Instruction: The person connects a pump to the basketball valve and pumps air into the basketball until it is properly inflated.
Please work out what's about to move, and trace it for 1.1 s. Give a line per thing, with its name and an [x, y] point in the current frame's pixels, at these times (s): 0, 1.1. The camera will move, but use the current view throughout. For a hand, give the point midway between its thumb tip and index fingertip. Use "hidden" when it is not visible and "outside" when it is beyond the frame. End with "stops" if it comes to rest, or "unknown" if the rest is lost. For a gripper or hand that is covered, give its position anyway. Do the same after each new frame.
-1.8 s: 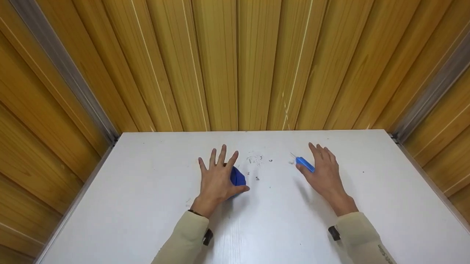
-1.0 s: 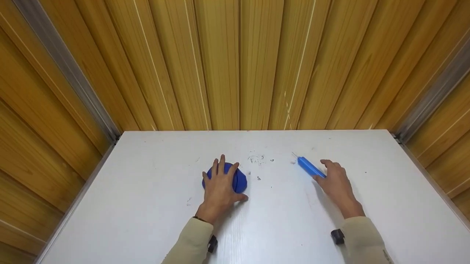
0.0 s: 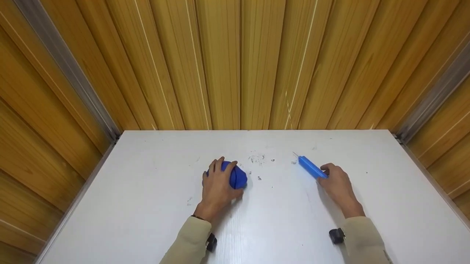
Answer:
blue hand pump with black plunger: [313, 168] [295, 151]
left hand: [244, 177] [239, 169]
right hand: [325, 176] [306, 159]

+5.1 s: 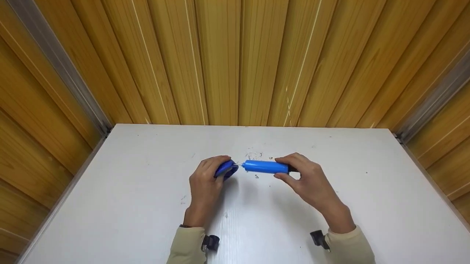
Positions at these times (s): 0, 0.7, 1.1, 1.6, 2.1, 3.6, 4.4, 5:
blue hand pump with black plunger: [267, 167] [267, 167] [267, 167] [266, 167] [265, 167] [262, 168] [259, 169] [257, 169]

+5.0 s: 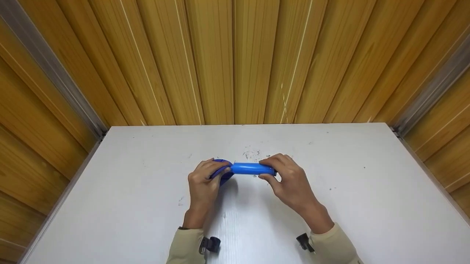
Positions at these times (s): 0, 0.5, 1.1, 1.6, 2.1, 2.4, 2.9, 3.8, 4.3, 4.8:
blue deflated mini basketball: [220, 172] [222, 171] [222, 172] [209, 163] [211, 175] [200, 181] stops
blue hand pump with black plunger: [254, 169] [257, 168] [258, 167] [247, 169] [250, 173] [253, 175] [248, 177] [244, 172] [246, 171] [248, 173]
left hand: [233, 168] [235, 169] [225, 166] [216, 161] [230, 173] [248, 175] [262, 181] [257, 174] [260, 174] [263, 175]
right hand: [264, 173] [267, 172] [267, 171] [259, 174] [261, 179] [263, 180] [266, 182] [303, 173] [312, 167] [288, 172]

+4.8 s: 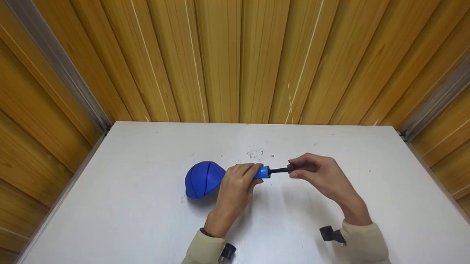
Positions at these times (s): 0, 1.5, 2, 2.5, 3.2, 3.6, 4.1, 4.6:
right hand: [293, 173] [287, 172] [287, 174] [313, 168] [277, 175] [292, 172] [303, 167] [276, 174]

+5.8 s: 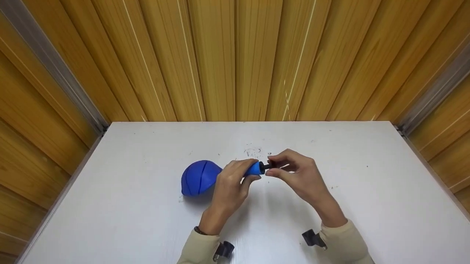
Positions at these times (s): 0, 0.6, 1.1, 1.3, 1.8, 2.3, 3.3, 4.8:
right hand: [272, 170] [309, 159] [290, 165] [276, 168] [290, 163] [294, 162] [307, 160] [296, 164]

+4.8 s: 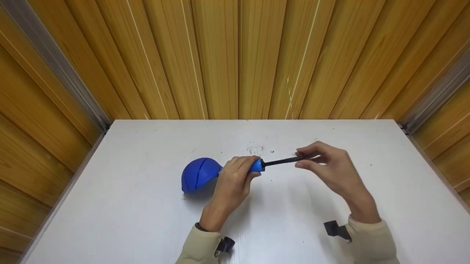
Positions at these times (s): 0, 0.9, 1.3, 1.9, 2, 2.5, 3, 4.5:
right hand: [300, 163] [310, 158] [295, 160] [291, 162] [302, 158] [280, 164] [288, 163] [310, 156]

